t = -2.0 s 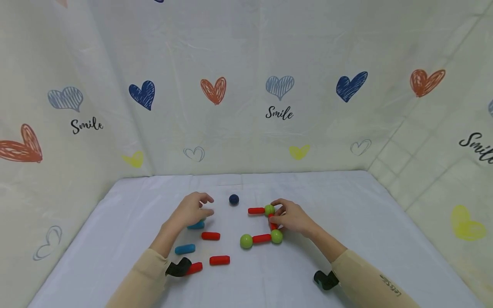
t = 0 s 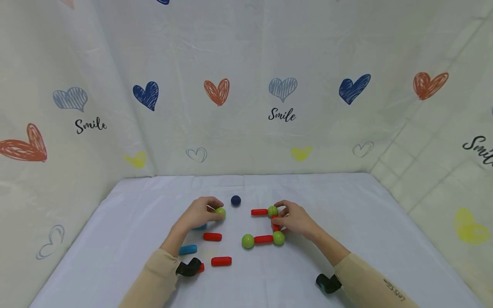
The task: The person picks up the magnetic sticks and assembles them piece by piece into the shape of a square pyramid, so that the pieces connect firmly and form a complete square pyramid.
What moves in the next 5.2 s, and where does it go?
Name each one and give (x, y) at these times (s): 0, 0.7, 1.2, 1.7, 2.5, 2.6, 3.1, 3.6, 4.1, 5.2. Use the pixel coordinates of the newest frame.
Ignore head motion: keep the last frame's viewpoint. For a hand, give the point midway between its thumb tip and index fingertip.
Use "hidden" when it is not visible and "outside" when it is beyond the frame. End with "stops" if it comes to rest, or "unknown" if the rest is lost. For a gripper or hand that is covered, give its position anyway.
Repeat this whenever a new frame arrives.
green magnetic ball: (220, 213) (231, 214) (238, 214) (243, 214) (246, 213) (247, 212) (249, 211) (249, 212) (252, 211) (269, 208)
left hand: (229, 213) (239, 214) (246, 214) (252, 213) (253, 212) (251, 212) (244, 215) (233, 228) (226, 238) (229, 235)
right hand: (280, 215) (280, 215) (280, 215) (280, 215) (280, 215) (281, 215) (283, 216) (279, 210) (282, 213) (291, 228)

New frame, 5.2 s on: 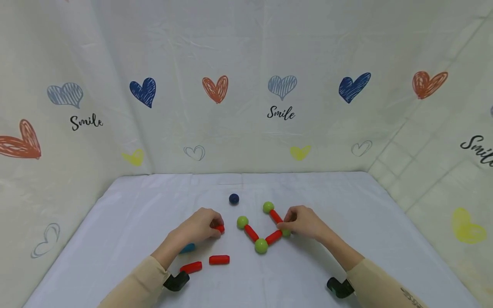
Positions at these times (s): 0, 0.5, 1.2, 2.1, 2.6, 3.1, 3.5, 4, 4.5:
red and green magnetic frame: (265, 228) (264, 228) (260, 230) (259, 230) (258, 230) stops
red magnetic stick: (219, 229) (224, 224) (230, 214) (250, 208) (254, 211) (256, 214) stops
left hand: (228, 233) (234, 227) (241, 217) (261, 211) (265, 214) stops
right hand: (289, 226) (284, 219) (280, 220) unknown

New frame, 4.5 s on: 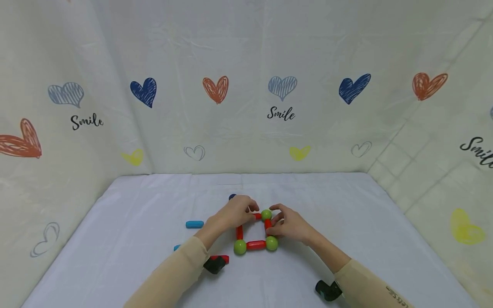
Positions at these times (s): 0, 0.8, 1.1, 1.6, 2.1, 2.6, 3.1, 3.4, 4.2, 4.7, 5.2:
blue magnetic stick: (195, 224) hidden hidden hidden (195, 224) (196, 224) (198, 224) (201, 222) (215, 214) (223, 212) (228, 210)
left hand: (264, 215) (242, 216) (233, 218) (218, 219) (204, 222) (203, 224) (207, 225) (210, 223) (223, 215) (231, 214) (236, 211)

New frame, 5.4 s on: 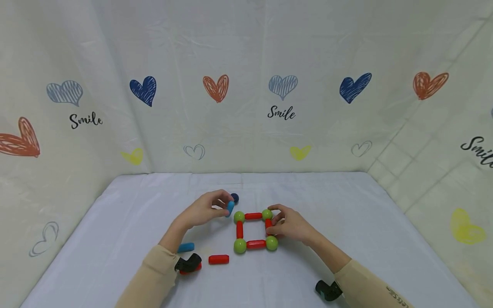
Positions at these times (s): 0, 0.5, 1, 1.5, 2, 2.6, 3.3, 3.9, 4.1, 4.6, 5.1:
green magnetic ball: (267, 215) (267, 215) (267, 215) (267, 215) (267, 215) (269, 216) (269, 216) (274, 218) (275, 218) (278, 222) (280, 228)
red magnetic stick: (253, 216) (253, 216) (254, 216) (253, 216) (254, 216) (255, 216) (255, 216) (260, 216) (262, 216) (265, 216) (268, 219)
blue magnetic stick: (230, 208) (235, 207) (239, 208) (240, 207) (240, 207) (241, 207) (242, 206) (247, 205) (249, 204) (253, 203) (258, 202)
left hand: (238, 208) (243, 208) (246, 208) (247, 208) (246, 206) (238, 208) (233, 221) (231, 233) (231, 239) (230, 255) (230, 262)
right hand: (273, 221) (273, 221) (274, 221) (273, 221) (274, 221) (275, 221) (274, 216) (279, 219) (280, 219) (284, 223) (286, 227)

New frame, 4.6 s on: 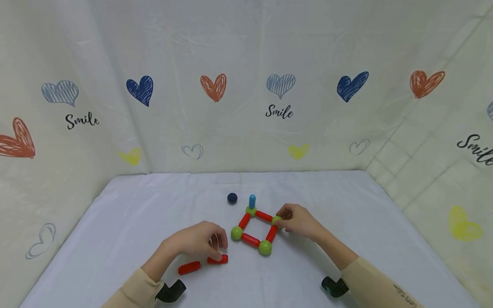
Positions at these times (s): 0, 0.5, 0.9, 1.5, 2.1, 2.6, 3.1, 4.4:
green magnetic ball: (277, 221) (279, 227) (279, 227) (279, 228) (280, 230) (282, 233) (280, 238) (276, 242)
red magnetic stick: (263, 216) (267, 218) (267, 218) (267, 220) (269, 220) (273, 223) (274, 227) (272, 230)
blue magnetic stick: (252, 202) (257, 201) (257, 201) (257, 201) (260, 202) (264, 202) (267, 203) (270, 205)
red magnetic stick: (217, 259) (219, 259) (219, 260) (219, 260) (223, 255) (227, 239) (231, 224) (239, 205)
left hand: (229, 255) (229, 262) (230, 262) (230, 262) (233, 258) (238, 241) (240, 225) (247, 206)
right hand: (282, 222) (284, 226) (280, 216) (269, 213) (269, 212) (272, 212) (274, 214) (275, 217)

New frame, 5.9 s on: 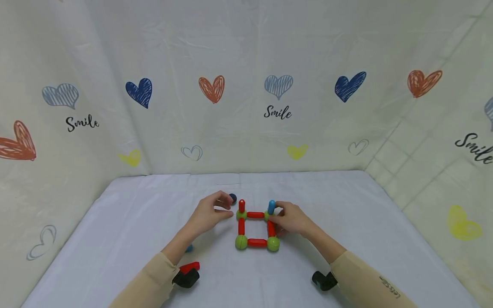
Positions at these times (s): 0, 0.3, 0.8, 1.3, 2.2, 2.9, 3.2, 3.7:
green magnetic ball: (273, 244) (269, 245) (261, 247) (261, 247) (252, 247) stops
red magnetic stick: (271, 229) (270, 231) (266, 233) (267, 233) (264, 236) stops
blue magnetic stick: (271, 207) (274, 209) (274, 213) (275, 212) (275, 218) stops
red magnetic stick: (242, 206) (244, 203) (248, 201) (248, 200) (253, 199) stops
left hand: (238, 209) (231, 212) (221, 221) (209, 234) (195, 248) stops
right hand: (275, 216) (277, 217) (279, 222) (279, 222) (281, 227) (280, 215) (274, 213) (275, 217)

